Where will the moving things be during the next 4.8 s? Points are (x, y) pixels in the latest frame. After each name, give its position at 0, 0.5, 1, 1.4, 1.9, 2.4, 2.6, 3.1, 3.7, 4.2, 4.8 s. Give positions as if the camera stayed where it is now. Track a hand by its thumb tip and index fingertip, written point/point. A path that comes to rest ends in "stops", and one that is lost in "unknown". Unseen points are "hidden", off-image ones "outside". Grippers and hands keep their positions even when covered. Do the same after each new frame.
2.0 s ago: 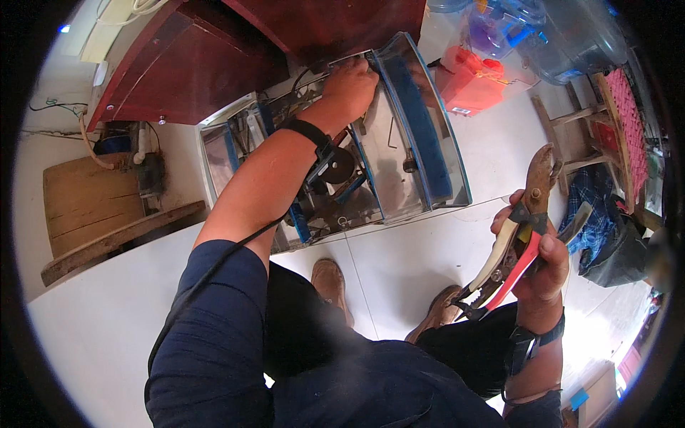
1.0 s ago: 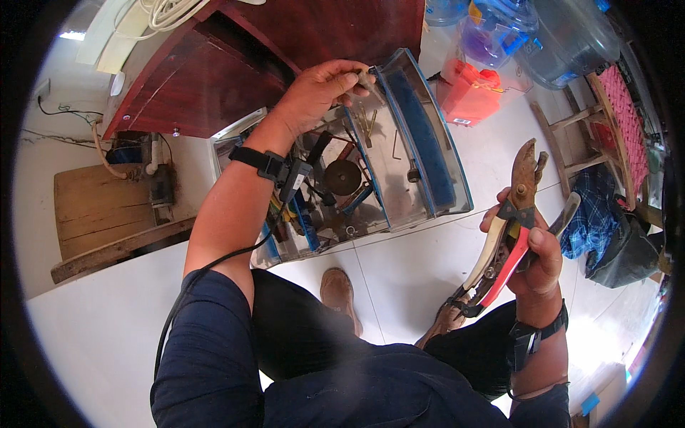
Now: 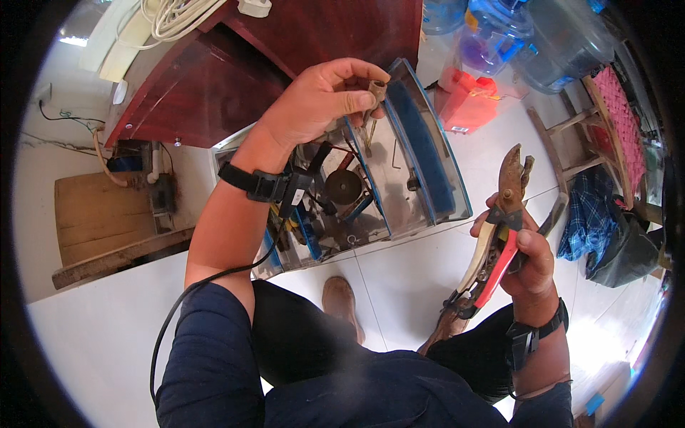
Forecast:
long rusty socket bit: (375, 95) (385, 104) (388, 104) (386, 103) (380, 97) (373, 90) (373, 89) (375, 92) (382, 86) (386, 90) (382, 94)
left hand: (375, 96)/(385, 79) (387, 125)/(397, 102) (386, 122)/(397, 100) (387, 120)/(395, 97) (388, 108)/(385, 82) (370, 81)/(377, 70) (366, 80)/(378, 69) (367, 81)/(378, 73) (387, 104)/(379, 71) (391, 105)/(390, 84) (384, 105)/(387, 86)

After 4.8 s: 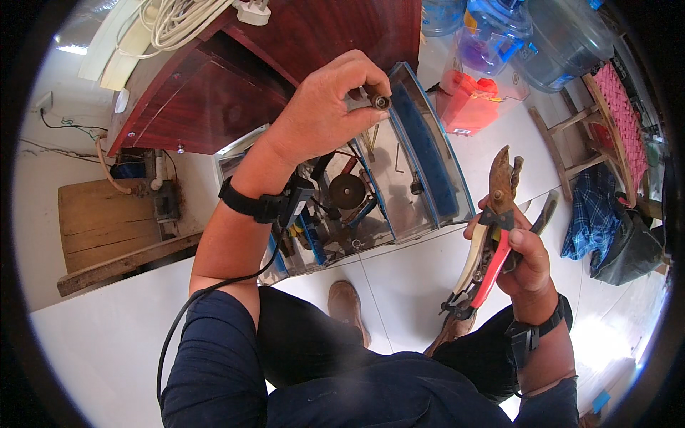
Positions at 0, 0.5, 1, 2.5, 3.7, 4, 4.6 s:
long rusty socket bit: (378, 101) (373, 100) (369, 98) (343, 90) hidden hidden hidden
left hand: (380, 112)/(382, 93) (375, 113)/(379, 93) (377, 114)/(377, 93) (331, 76)/(345, 69) (362, 201)/(359, 202) (361, 200)/(358, 202) (352, 172)/(354, 160)

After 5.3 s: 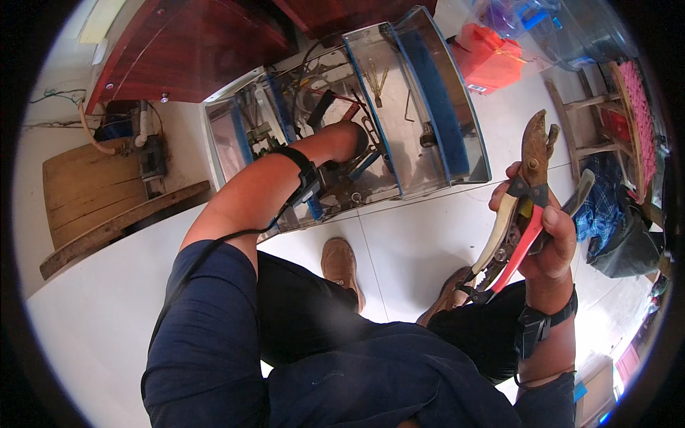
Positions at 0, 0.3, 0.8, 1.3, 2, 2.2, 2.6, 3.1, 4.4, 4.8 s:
black and silver drill chuck: (427, 140) (427, 140) (431, 141) (415, 114) (361, 113) (343, 129) hidden hidden (354, 67) (354, 61)
left hand: (348, 147)/(351, 145) (344, 129)/(342, 127) (423, 155)/(409, 138) (405, 121)/(403, 106) (347, 124)/(362, 112) (332, 135)/(347, 122) (338, 148)/(340, 142) (346, 155)/(353, 151) (348, 71)/(357, 61) (351, 60)/(359, 56)
right hand: (553, 201)/(510, 165) (557, 201)/(513, 163) (562, 206)/(516, 166) (563, 206)/(519, 166) (565, 209)/(520, 168) (564, 210)/(519, 168) (561, 209)/(517, 168) (559, 212)/(514, 168) (555, 218)/(509, 169) (555, 217)/(508, 168)

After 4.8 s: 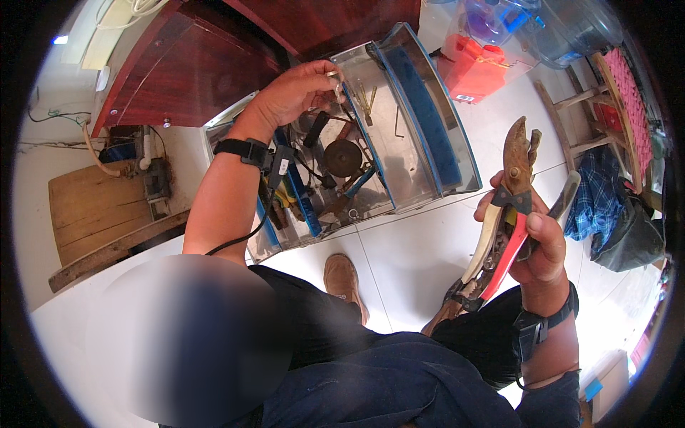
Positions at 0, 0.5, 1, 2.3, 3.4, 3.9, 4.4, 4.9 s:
bunch of hand tools with red-and-cream pruning shears: (511, 203) (515, 201) (524, 208) (487, 195) (519, 232) (521, 247) (513, 241) (497, 225)
black and silver drill chuck: (336, 85) hidden hidden (426, 151) (476, 177) (470, 191) (464, 184) (460, 179)
gold drill bit: hidden hidden hidden (456, 124) (466, 156) (443, 132) (434, 130) (435, 130)
left hand: (335, 82)/(343, 77) (372, 94)/(368, 87) (369, 94)/(365, 92) (433, 112)/(432, 106) (450, 161)/(461, 138) (434, 122)/(448, 124) (425, 121)/(440, 125) (432, 127)/(439, 122)
right hand: (537, 219)/(491, 174) (540, 210)/(502, 170) (537, 224)/(502, 174) (507, 210)/(451, 159) (543, 261)/(484, 195) (541, 283)/(482, 217) (533, 276)/(472, 209) (514, 254)/(462, 187)

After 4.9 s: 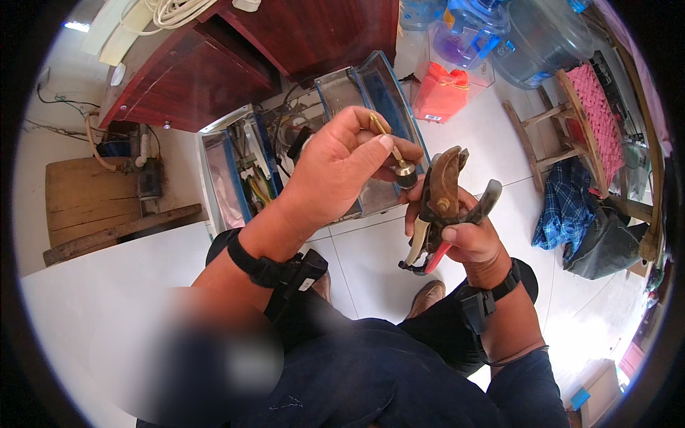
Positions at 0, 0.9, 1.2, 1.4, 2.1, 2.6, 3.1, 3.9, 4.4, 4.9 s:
bunch of hand tools with red-and-cream pruning shears: (440, 214) (438, 206) (440, 192) (433, 188) (433, 189) (433, 189) stops
gold drill bit: (385, 137) (387, 145) (386, 141) (394, 155) (386, 162) (381, 160) (373, 148) (381, 160) stops
left hand: (382, 135)/(389, 131) (390, 145)/(394, 140) (391, 148)/(394, 137) (395, 168)/(399, 149) (392, 170)/(397, 162) (384, 170)/(390, 160) (375, 151)/(378, 141) (385, 168)/(384, 156) (390, 168)/(388, 159) (394, 167)/(392, 160)
right hand: (454, 234)/(413, 185) (449, 219)/(417, 182) (450, 205)/(420, 167) (444, 199)/(415, 159) (439, 197)/(415, 166) (441, 198)/(415, 165) stops

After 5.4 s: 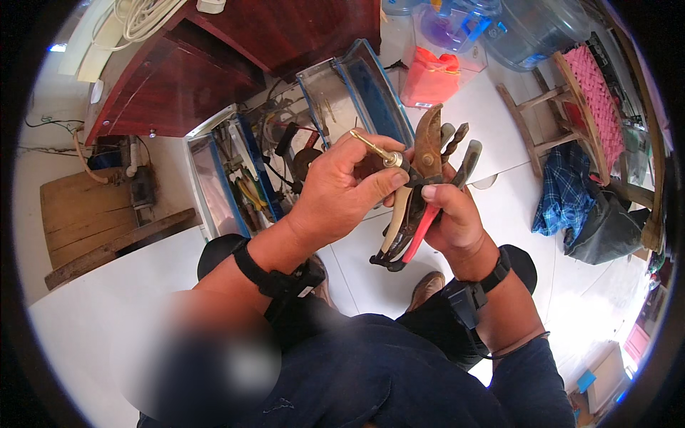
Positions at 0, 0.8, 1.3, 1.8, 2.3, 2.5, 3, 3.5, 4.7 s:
bunch of hand tools with red-and-cream pruning shears: (425, 183) (419, 185) (423, 183) (421, 185) (421, 185) (419, 184) (425, 189) (426, 206) (438, 203)
black and silver drill chuck: (394, 162) (389, 157) (392, 160) (396, 166) (396, 168) (397, 166) (388, 165) (392, 175) (404, 175)
gold drill bit: (368, 143) (362, 133) (360, 130) (363, 137) (363, 137) (362, 133) (361, 146) (365, 154) (365, 152)
left hand: (397, 176)/(398, 150) (389, 162)/(391, 148) (378, 150)/(392, 148) (385, 160)/(401, 159) (385, 166)/(400, 158) (387, 167)/(398, 156) (394, 180)/(393, 153) (393, 187)/(395, 163) (366, 151)/(375, 150)
right hand: (430, 193)/(402, 154) (427, 192)/(397, 157) (422, 178)/(408, 162) (415, 188)/(407, 167) (415, 190)/(408, 168) (415, 188)/(408, 169) (418, 194)/(406, 169) (428, 218)/(398, 177) (444, 215)/(418, 180)

